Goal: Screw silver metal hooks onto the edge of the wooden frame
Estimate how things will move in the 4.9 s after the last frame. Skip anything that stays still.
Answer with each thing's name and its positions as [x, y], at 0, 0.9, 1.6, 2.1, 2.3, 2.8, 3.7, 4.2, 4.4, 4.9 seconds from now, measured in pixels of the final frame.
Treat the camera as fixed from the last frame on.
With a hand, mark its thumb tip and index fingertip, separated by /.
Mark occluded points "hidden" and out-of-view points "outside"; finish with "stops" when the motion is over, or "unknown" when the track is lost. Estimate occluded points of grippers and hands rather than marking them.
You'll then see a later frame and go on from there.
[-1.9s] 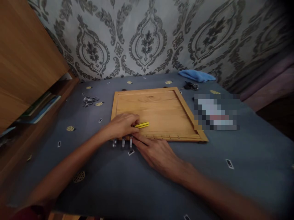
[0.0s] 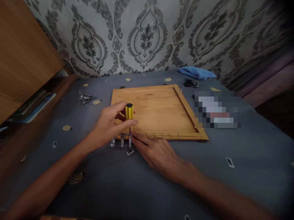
yellow and black screwdriver: [130, 118] [131, 118] [130, 118] [132, 119] [131, 118] [130, 119] [130, 118] [130, 119] [131, 121] [134, 127]
left hand: [138, 119]/[131, 116] [134, 119]/[135, 111] [136, 120]/[136, 114] [135, 121]/[135, 113] [135, 120]/[135, 114] [135, 121]/[133, 118] [133, 121]/[137, 108] [131, 121]/[139, 107] [131, 122]/[140, 109] [133, 128]/[144, 117]

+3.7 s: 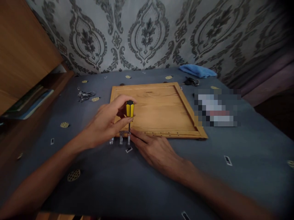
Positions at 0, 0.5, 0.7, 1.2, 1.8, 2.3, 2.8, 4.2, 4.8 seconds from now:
yellow and black screwdriver: [130, 116] [129, 116] [130, 118] [133, 124] [132, 118] stops
left hand: [132, 118]/[137, 105] [130, 118]/[139, 104] [130, 119]/[139, 106] [133, 126]/[144, 114] [132, 120]/[139, 107] [131, 120]/[141, 107] [130, 119]/[141, 107] [128, 118]/[136, 105] [131, 120]/[139, 109]

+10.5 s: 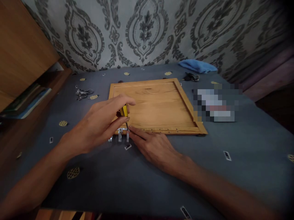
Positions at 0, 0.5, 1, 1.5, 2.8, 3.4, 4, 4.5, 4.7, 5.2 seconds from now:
yellow and black screwdriver: [125, 116] [127, 115] [128, 116] [125, 109] [127, 113] stops
left hand: [125, 114]/[133, 106] [129, 115]/[136, 103] [127, 116]/[135, 104] [125, 107]/[119, 101] [127, 142]/[131, 121] stops
right hand: [138, 140]/[126, 133] [138, 140]/[126, 133] [138, 141]/[126, 133] [138, 140]/[126, 133] [139, 140]/[126, 132] [143, 137]/[131, 131] [143, 138]/[131, 132] [143, 138]/[130, 131] [143, 138]/[130, 131] [149, 129]/[138, 124]

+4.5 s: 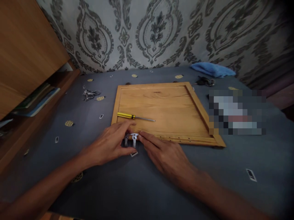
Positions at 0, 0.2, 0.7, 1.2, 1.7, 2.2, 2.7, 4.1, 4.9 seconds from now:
yellow and black screwdriver: [134, 117] [134, 117] [134, 117] [134, 117] [146, 109] [152, 123] [150, 125] [140, 123] [139, 120]
right hand: [150, 146]/[137, 137] [150, 145]/[137, 137] [157, 137]/[145, 130] [145, 122]/[137, 116] [142, 111]/[138, 104] [147, 124]/[151, 120] [145, 127]/[148, 124] [126, 126]/[136, 124] [129, 123]/[140, 129]

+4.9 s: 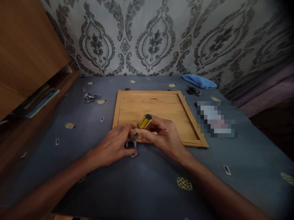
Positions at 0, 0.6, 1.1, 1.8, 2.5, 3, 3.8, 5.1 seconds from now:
yellow and black screwdriver: [142, 125] [154, 120] [146, 125] [144, 126] [150, 115] [144, 122] [146, 124] [146, 124]
left hand: [135, 150]/[136, 131] [134, 150]/[135, 131] [134, 151]/[135, 131] [134, 151]/[135, 131] [134, 151]/[136, 131] [134, 150]/[136, 131] [134, 150]/[137, 131] [139, 155]/[135, 137]
right hand: [134, 127]/[142, 133] [145, 120]/[148, 122] [140, 126]/[145, 131] [137, 127]/[144, 134] [144, 114]/[146, 117] [148, 126]/[143, 122] [145, 146]/[137, 143] [117, 115]/[114, 118]

